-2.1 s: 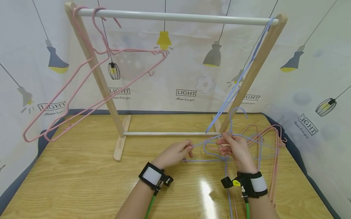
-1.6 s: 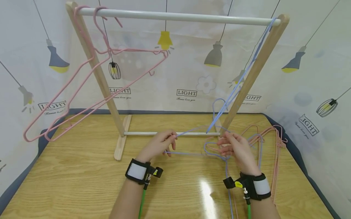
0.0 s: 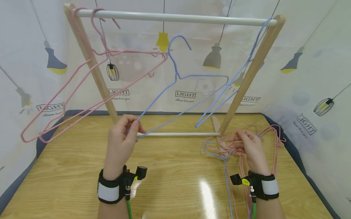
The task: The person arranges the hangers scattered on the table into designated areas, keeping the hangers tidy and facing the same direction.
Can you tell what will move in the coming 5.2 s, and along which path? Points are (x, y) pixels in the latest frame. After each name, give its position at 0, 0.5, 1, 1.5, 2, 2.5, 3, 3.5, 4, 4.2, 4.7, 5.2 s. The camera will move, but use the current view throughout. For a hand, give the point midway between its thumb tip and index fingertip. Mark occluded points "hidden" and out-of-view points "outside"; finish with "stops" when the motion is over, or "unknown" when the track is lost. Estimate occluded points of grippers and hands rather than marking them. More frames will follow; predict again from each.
blue wire hanger: (184, 94) (195, 71) (206, 65) (218, 63) (225, 68) (226, 75) (227, 78) (227, 77) (226, 78) (226, 78) (224, 78) (223, 79)
left hand: (142, 122) (155, 106) (166, 98) (176, 94) (185, 94) (190, 97) (192, 99) (192, 100) (191, 102) (190, 103) (187, 108) (182, 114)
right hand: (234, 130) (234, 131) (235, 131) (235, 131) (235, 131) (237, 131) (237, 131) (237, 130) (236, 131) (234, 132) (226, 139) (220, 151)

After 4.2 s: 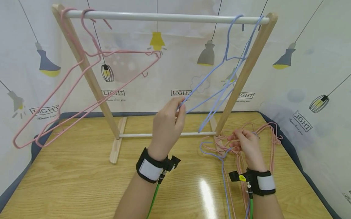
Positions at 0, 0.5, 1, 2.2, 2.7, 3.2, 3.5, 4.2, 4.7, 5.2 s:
blue wire hanger: (236, 172) (236, 172) (236, 172) (237, 169) (230, 171) (223, 165) (223, 161) (222, 159) (216, 158) (202, 151)
left hand: (185, 103) (182, 108) (177, 115) (181, 136) (191, 146) (194, 150) (193, 151) (188, 152) (182, 149) (169, 143)
right hand: (231, 131) (223, 138) (217, 150) (217, 159) (216, 143) (219, 138) (219, 135) (220, 134) (216, 135) (214, 136)

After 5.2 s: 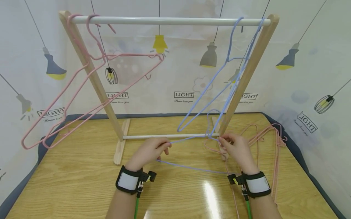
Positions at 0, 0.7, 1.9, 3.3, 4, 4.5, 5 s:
blue wire hanger: (206, 153) (184, 142) (163, 112) (181, 77) (202, 71) (203, 82) (203, 82)
left hand: (172, 145) (151, 139) (130, 128) (144, 104) (163, 95) (170, 98) (172, 99)
right hand: (218, 137) (218, 138) (232, 120) (223, 107) stops

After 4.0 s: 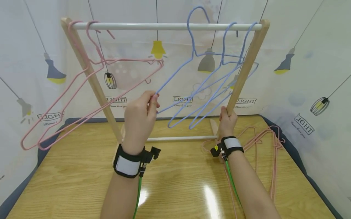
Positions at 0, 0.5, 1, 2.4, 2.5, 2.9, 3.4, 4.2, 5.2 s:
blue wire hanger: (197, 74) (199, 85) (200, 85) (195, 88) stops
pink wire hanger: hidden hidden hidden hidden hidden hidden (255, 169) (254, 171) (218, 166)
left hand: (160, 97) (167, 100) (169, 101) (168, 134) (169, 137) (168, 140) (164, 140) (163, 138) (166, 141)
right hand: (221, 110) (221, 110) (221, 111) (221, 111) (221, 111) (221, 111) (222, 118) (238, 148) (228, 145)

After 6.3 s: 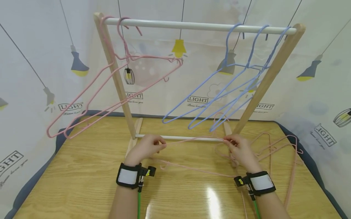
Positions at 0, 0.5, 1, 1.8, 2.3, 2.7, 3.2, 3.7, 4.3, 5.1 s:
pink wire hanger: (206, 155) (196, 151) (180, 139) (171, 123) (168, 120) (167, 115) (160, 100) (154, 90) (148, 80) (150, 84)
pink wire hanger: (268, 176) (268, 176) (268, 176) (270, 177) (269, 177) (268, 174) (266, 172) (267, 171) (263, 170) (263, 171)
left hand: (168, 144) (158, 140) (139, 134) (130, 130) (124, 131) (120, 129) (112, 125) (107, 122) (105, 116) (109, 116)
right hand: (221, 139) (220, 140) (252, 143) (255, 154) (255, 156) (259, 154) (263, 150) (263, 149) (265, 146) (264, 146)

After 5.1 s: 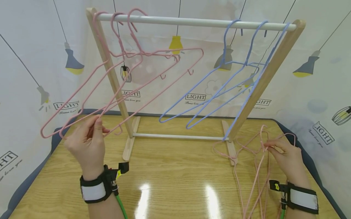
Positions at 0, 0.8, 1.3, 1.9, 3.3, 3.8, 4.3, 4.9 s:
pink wire hanger: (146, 82) (146, 84) (144, 84) (143, 83) (140, 87) stops
pink wire hanger: (261, 170) (262, 168) (252, 154) (242, 165) (241, 165) (244, 164) (253, 161) (270, 155)
left hand: (105, 115) (106, 115) (105, 115) (103, 114) (127, 136) (184, 154) (198, 165) (193, 167)
right hand: (262, 144) (263, 143) (262, 142) (259, 144) (256, 147) (260, 146) (272, 142) (287, 140)

